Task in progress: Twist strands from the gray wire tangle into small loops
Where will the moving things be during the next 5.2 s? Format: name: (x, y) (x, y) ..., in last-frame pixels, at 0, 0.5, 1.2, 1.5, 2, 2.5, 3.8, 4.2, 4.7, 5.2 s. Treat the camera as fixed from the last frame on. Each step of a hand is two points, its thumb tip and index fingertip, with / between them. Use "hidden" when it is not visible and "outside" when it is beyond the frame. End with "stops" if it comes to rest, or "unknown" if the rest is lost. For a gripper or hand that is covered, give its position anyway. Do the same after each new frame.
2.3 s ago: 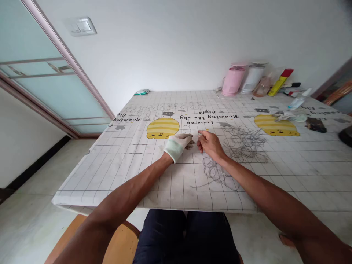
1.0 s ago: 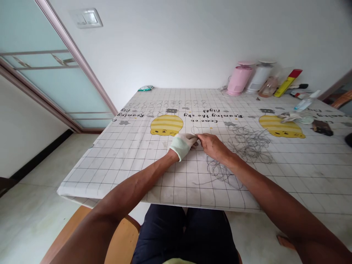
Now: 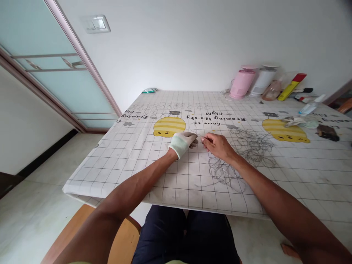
thin gray wire strand: (200, 137) (208, 132) (181, 119) (175, 117) (173, 117) hidden hidden hidden hidden hidden
thin gray wire strand: hidden hidden hidden hidden hidden hidden (252, 118) (262, 117) (260, 120) (237, 125)
left hand: (195, 136)/(198, 138) (194, 138)/(194, 147) (199, 145)/(198, 150) (200, 146)/(198, 151) (200, 146)/(199, 150) (197, 143)/(194, 149) (196, 142)/(192, 148) (196, 142)/(192, 148) (196, 142)/(193, 148) (220, 127)/(216, 115)
right hand: (202, 139)/(206, 145) (209, 132)/(211, 137) (180, 118)/(182, 118) (173, 119)/(175, 117) (171, 118)/(173, 118) (214, 111)/(218, 114) (253, 119)/(251, 119) (262, 113)/(264, 114) (260, 116)/(264, 117) (241, 117)/(246, 120)

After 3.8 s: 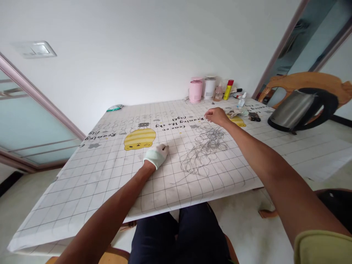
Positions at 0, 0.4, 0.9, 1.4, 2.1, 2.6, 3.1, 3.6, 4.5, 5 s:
thin gray wire strand: (205, 117) (210, 115) (208, 118) (189, 125) (172, 131) (172, 134) (174, 135) (171, 136) (190, 123) (173, 134)
left hand: (166, 147)/(165, 153) (166, 147)/(165, 153) (166, 147)/(166, 152) (179, 129)/(176, 121) (170, 133)/(170, 135) (169, 135)/(170, 136) (172, 137)/(174, 139) (167, 138)/(169, 140) (173, 145)/(171, 147) (169, 134)/(173, 134)
right hand: (206, 117)/(205, 118) (208, 112)/(210, 113) (207, 114)/(210, 115) (190, 118)/(195, 120) (175, 126)/(176, 128) (174, 129)/(175, 132) (174, 132)/(175, 134) (173, 132)/(176, 135) (192, 115)/(194, 119) (175, 128)/(176, 132)

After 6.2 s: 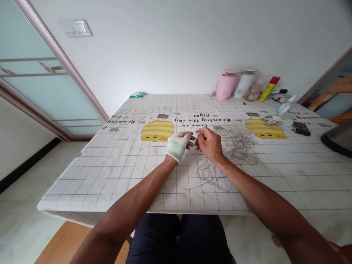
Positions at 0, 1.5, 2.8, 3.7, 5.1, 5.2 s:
thin gray wire strand: (195, 133) (192, 136) (193, 136) (193, 140) (196, 129) (194, 129)
left hand: (192, 135)/(194, 135) (192, 134)/(191, 136) (192, 132)/(192, 135) (195, 144)/(191, 148) (192, 130)/(196, 129) (191, 128)/(196, 129)
right hand: (197, 133)/(195, 134) (194, 135)/(194, 143) (193, 135)/(197, 146) (200, 135)/(193, 140) (203, 127)/(199, 127) (201, 127)/(197, 128)

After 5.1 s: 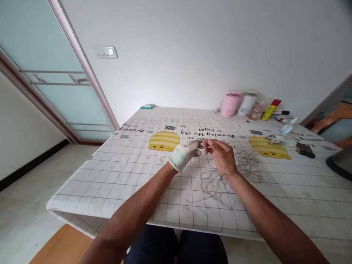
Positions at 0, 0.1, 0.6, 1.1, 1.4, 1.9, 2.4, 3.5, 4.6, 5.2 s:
thin gray wire strand: (202, 144) (200, 143) (199, 143) (200, 145) (201, 145) (201, 149) (199, 152) stops
left hand: (199, 144)/(202, 143) (198, 142)/(202, 143) (195, 140)/(198, 143) (194, 141)/(196, 145) (195, 142)/(197, 145) (198, 148)/(200, 151) (196, 151)/(198, 150) (196, 155)/(200, 159) (194, 152)/(195, 157) (198, 155)/(201, 158)
right hand: (209, 142)/(205, 142) (208, 142)/(204, 142) (207, 141)/(203, 144) (208, 143)/(203, 146) (206, 143)/(202, 147) (201, 149)/(201, 147) (200, 154)/(198, 148) (203, 158)/(198, 148) (201, 153)/(196, 148) (202, 151)/(197, 150)

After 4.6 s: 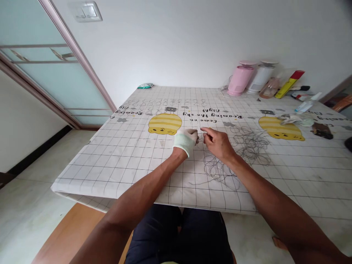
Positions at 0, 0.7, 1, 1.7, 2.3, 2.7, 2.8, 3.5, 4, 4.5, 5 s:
thin gray wire strand: (200, 133) (202, 133) (201, 131) (205, 130) (203, 133) (203, 133) (203, 133) (203, 135) (204, 134) (207, 128) (188, 117)
right hand: (205, 134)/(199, 130) (206, 133)/(200, 131) (208, 132)/(201, 131) (210, 133)/(203, 128) (202, 131)/(204, 139) (202, 132)/(206, 142) (201, 132)/(207, 143) (202, 133)/(209, 143) (206, 134)/(210, 141) (210, 130)/(211, 135) (188, 115)/(191, 117)

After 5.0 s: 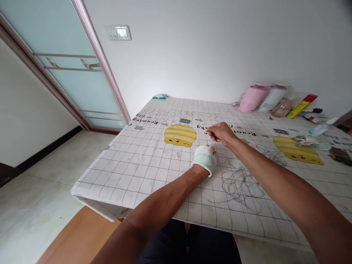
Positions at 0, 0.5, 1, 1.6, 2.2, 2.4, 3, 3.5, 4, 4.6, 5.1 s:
thin gray wire strand: (206, 131) (193, 128) hidden hidden hidden hidden hidden hidden hidden hidden hidden
thin gray wire strand: hidden hidden hidden (218, 151) (221, 140) (224, 145) (227, 149) (224, 147) (223, 147) (227, 143) (223, 142)
left hand: (214, 151)/(213, 154) (212, 151)/(210, 152) (204, 150)/(206, 146) (201, 144)/(204, 141) (205, 143)/(206, 134) (216, 151)/(222, 137) (225, 157)/(228, 152) (220, 149)/(223, 151) (220, 147)/(219, 146) (227, 146)/(224, 145) (219, 140)/(218, 139)
right hand: (205, 129)/(208, 131) (191, 126)/(193, 125) (214, 134)/(215, 133) (222, 152)/(219, 154) (223, 141)/(224, 143) (226, 143)/(226, 145) (224, 150)/(227, 150) (225, 145)/(223, 146) (226, 147)/(226, 150) (229, 140)/(228, 145) (226, 143)/(227, 149)

